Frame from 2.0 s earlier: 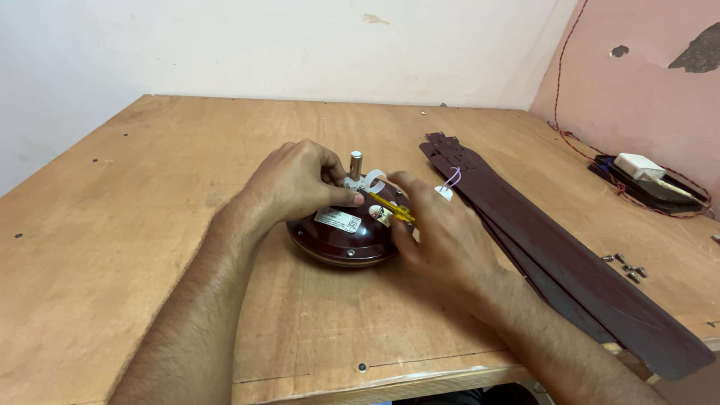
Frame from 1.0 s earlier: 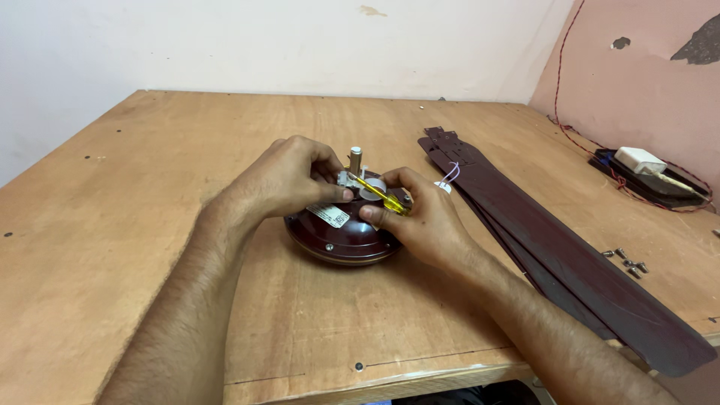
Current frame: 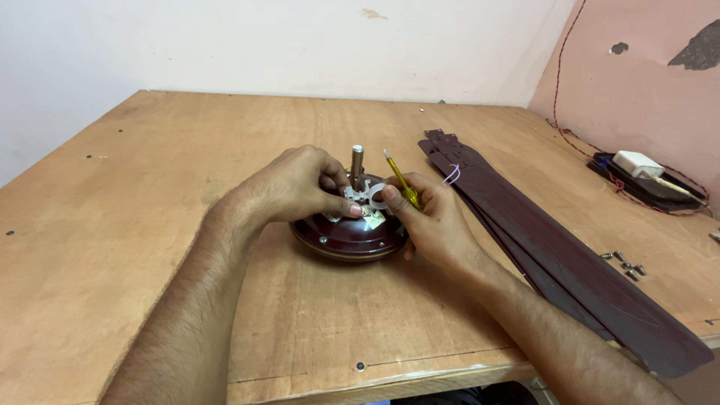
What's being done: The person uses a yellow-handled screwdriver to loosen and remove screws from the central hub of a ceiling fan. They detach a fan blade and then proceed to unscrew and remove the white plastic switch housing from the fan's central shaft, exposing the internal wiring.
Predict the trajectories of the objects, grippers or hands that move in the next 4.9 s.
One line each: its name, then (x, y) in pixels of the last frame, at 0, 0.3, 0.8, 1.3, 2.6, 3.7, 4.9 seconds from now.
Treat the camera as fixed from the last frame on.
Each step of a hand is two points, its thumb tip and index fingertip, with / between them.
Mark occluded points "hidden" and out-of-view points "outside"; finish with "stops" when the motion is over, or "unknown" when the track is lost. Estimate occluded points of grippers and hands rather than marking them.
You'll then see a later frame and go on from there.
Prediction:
yellow-handled screwdriver: (406, 188) (409, 187) (420, 179) (462, 173) (449, 203) (418, 185) (409, 190)
white plastic housing with ring clip: (370, 196) (369, 194) (384, 194) (420, 184) (463, 227) stops
left hand: (358, 218)/(343, 193) (361, 214)/(343, 190) (369, 200)/(354, 191) (390, 187)/(359, 185) (366, 168)/(347, 161) (379, 225)/(354, 190) (364, 222)/(347, 182)
right hand: (385, 190)/(380, 191) (388, 188)/(381, 190) (402, 182)/(391, 187) (442, 180)/(435, 177) (457, 209)/(446, 197) (421, 167)/(418, 138) (416, 171)/(409, 144)

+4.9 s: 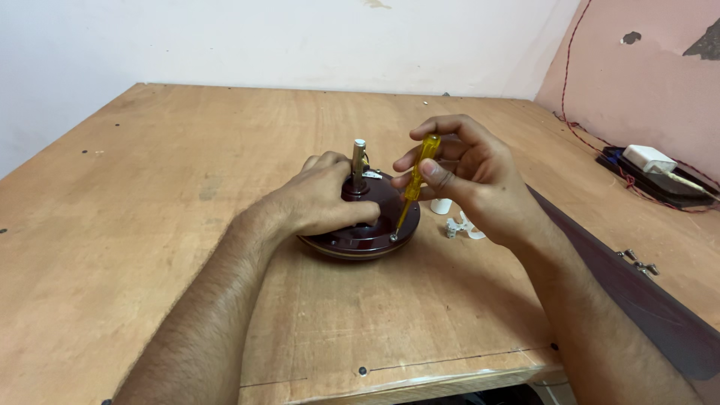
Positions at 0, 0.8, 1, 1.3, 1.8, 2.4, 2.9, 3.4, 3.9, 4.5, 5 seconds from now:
yellow-handled screwdriver: (414, 185) (409, 197) (402, 211) (401, 206) (400, 210) (406, 192) (400, 198) (394, 195) (400, 200) (398, 193) (408, 193)
left hand: (367, 217)/(349, 176) (396, 230)/(360, 184) (400, 231)/(360, 167) (390, 227)/(358, 175) (393, 231)/(359, 168) (385, 225)/(361, 179) (386, 229)/(361, 175) (390, 225)/(370, 170) (391, 233)/(366, 187) (395, 233)/(379, 189) (391, 231)/(371, 181)
right hand: (422, 164)/(415, 136) (407, 151)/(412, 183) (413, 133)/(422, 181) (412, 133)/(424, 174) (412, 142)/(428, 179) (419, 131)/(405, 147) (404, 169)/(395, 153) (400, 169)/(389, 149) (418, 124)/(419, 172) (414, 125)/(388, 161) (404, 164)/(405, 147)

